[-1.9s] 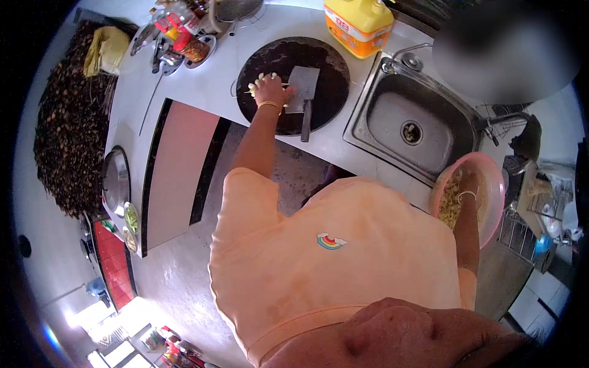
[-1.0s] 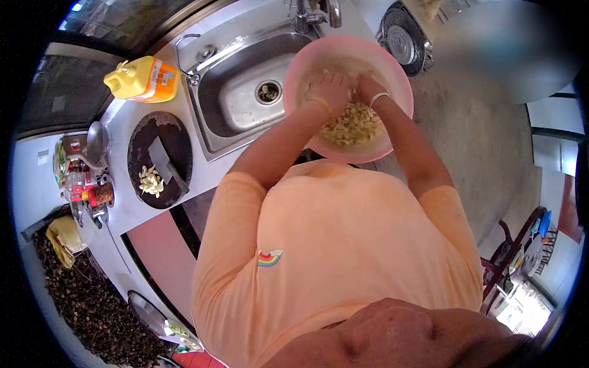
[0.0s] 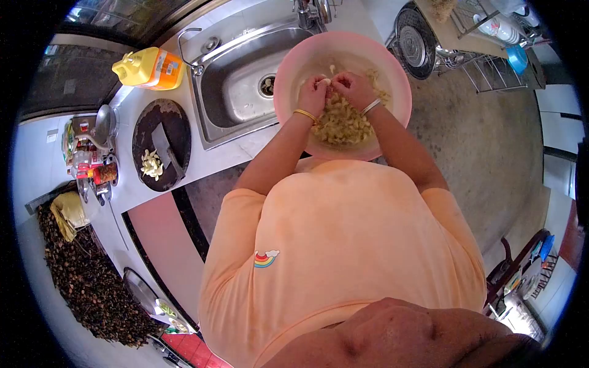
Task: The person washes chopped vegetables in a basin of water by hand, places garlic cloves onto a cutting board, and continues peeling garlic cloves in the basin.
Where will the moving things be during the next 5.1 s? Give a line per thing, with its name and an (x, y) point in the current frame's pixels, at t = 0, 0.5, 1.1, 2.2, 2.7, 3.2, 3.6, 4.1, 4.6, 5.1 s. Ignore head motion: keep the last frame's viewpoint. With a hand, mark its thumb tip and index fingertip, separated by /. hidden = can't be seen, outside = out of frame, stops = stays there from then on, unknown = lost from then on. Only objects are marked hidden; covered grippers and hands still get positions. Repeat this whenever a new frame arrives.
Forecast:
handful of garlic cloves: (328, 82) (331, 84) (331, 82) (334, 82) (323, 81) (306, 83) (310, 83) (323, 84) stops
left hand: (327, 80)/(328, 81) (331, 83)/(331, 85) (330, 81)/(330, 82) (334, 84)/(334, 86) (316, 78)/(320, 77) (313, 78)/(315, 80) (316, 82)/(311, 81) (321, 80)/(324, 83) (322, 82)/(325, 79) (326, 86)/(327, 83)
right hand: (333, 83)/(334, 83) (334, 85)/(334, 83) (336, 84)/(336, 83) (338, 82)/(340, 82) (353, 90)/(356, 86) (328, 76)/(326, 71) (333, 81)/(328, 70) (329, 83)/(328, 83) (333, 83)/(334, 78) (333, 86)/(337, 85)

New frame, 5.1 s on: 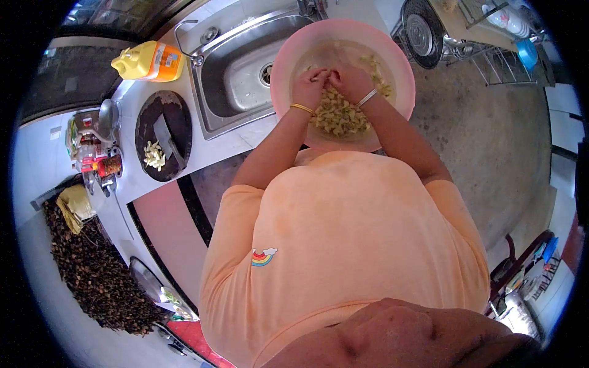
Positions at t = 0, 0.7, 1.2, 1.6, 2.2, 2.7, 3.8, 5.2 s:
handful of garlic cloves: (326, 75) (320, 72) (326, 75) (322, 70) (314, 74) (321, 73) (323, 75) (325, 70)
right hand: (332, 75)/(336, 74) (330, 72)/(328, 68) (333, 76)/(334, 74) (339, 59)/(341, 62) (344, 77)/(345, 71) (335, 63)/(334, 63) (328, 74)/(327, 70) (333, 66)/(333, 68)

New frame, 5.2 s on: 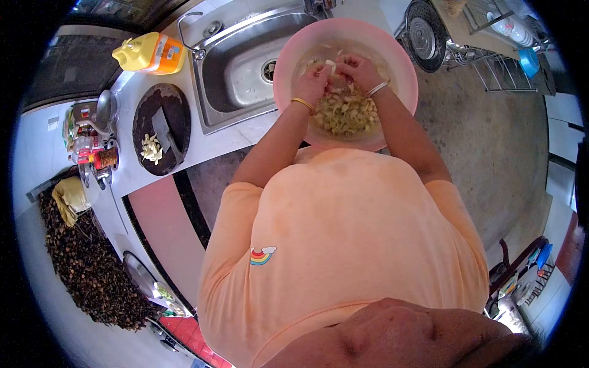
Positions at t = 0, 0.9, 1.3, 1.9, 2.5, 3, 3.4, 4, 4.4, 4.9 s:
handful of garlic cloves: (329, 68) (323, 71) (325, 75) (307, 73) (306, 78) (305, 77) (305, 79) (305, 78) (306, 77) (325, 76)
left hand: (329, 69)/(330, 72) (319, 64)/(325, 67) (326, 67)/(328, 71) (304, 61)/(306, 62) (303, 62)/(303, 70) (302, 62)/(302, 67) (304, 63)/(303, 64) (304, 64)/(301, 64) (304, 63)/(301, 63) (339, 79)/(335, 77)
right hand: (337, 64)/(337, 67) (337, 72)/(334, 66) (332, 75)/(333, 73) (351, 64)/(352, 62) (333, 94)/(330, 86) (339, 88)/(336, 77) (334, 96)/(331, 87) (335, 101)/(333, 92) (336, 88)/(339, 84) (335, 65)/(334, 72)

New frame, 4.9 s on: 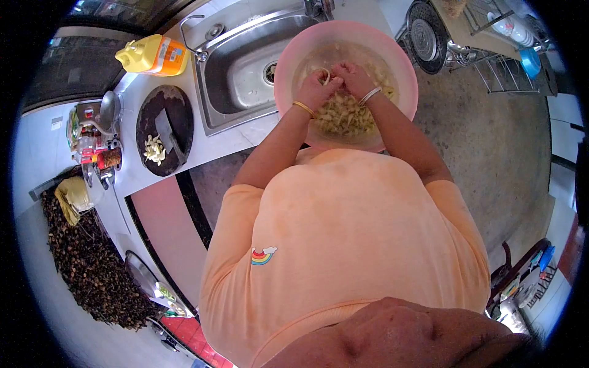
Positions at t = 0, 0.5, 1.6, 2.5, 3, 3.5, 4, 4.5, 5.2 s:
handful of garlic cloves: (325, 78) (321, 80) (309, 78) (314, 78) (318, 74) (320, 73) (314, 75) (312, 78) (316, 75)
left hand: (338, 81)/(335, 79) (322, 70)/(323, 70) (312, 69)/(311, 65) (317, 68)/(317, 70) (328, 70)/(327, 74) (331, 73)/(331, 76) (312, 64)/(315, 67) (316, 66)/(312, 69) (329, 73)/(326, 72)
right hand: (335, 67)/(334, 74) (334, 71)/(335, 68) (358, 57)/(362, 60) (338, 66)/(331, 68) (333, 67)/(332, 69) (335, 73)/(335, 73) (357, 56)/(355, 57) (347, 82)/(347, 76) (331, 73)/(330, 69)

